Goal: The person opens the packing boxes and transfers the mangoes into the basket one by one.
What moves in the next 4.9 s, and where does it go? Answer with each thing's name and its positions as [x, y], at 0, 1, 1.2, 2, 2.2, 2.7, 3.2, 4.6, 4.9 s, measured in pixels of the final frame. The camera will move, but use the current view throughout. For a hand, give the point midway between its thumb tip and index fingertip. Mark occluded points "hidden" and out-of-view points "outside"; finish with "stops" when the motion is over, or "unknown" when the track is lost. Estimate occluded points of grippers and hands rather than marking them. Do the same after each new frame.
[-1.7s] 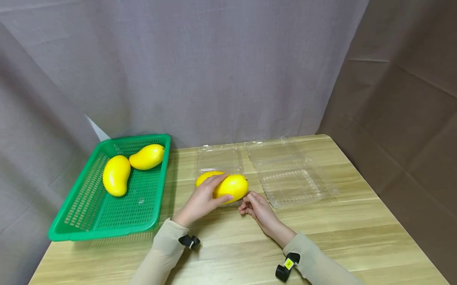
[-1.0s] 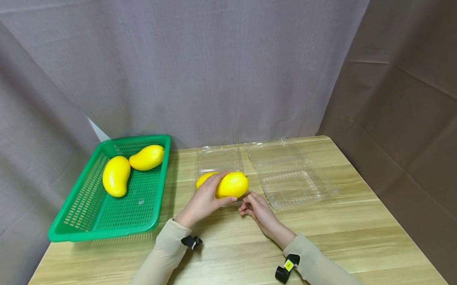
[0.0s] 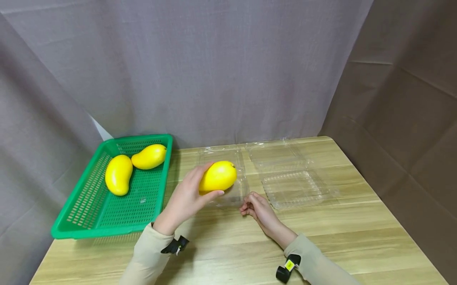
large yellow mango: [215, 178] [152, 178] [139, 182] [135, 206] [136, 206] [135, 208] [134, 210] stops
left hand: [226, 177] [163, 176] [151, 180] [152, 201] [151, 201] [150, 199] [152, 201] [180, 173] [198, 167]

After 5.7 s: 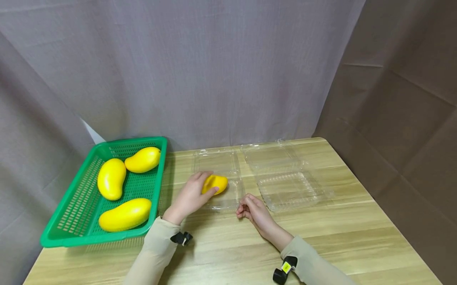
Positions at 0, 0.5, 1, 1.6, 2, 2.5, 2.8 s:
small orange-yellow mango: [212, 186] [213, 186] [217, 193] [219, 189] [226, 174] [229, 146] [225, 126]
left hand: [223, 179] [226, 185] [231, 193] [232, 188] [238, 174] [241, 146] [236, 127]

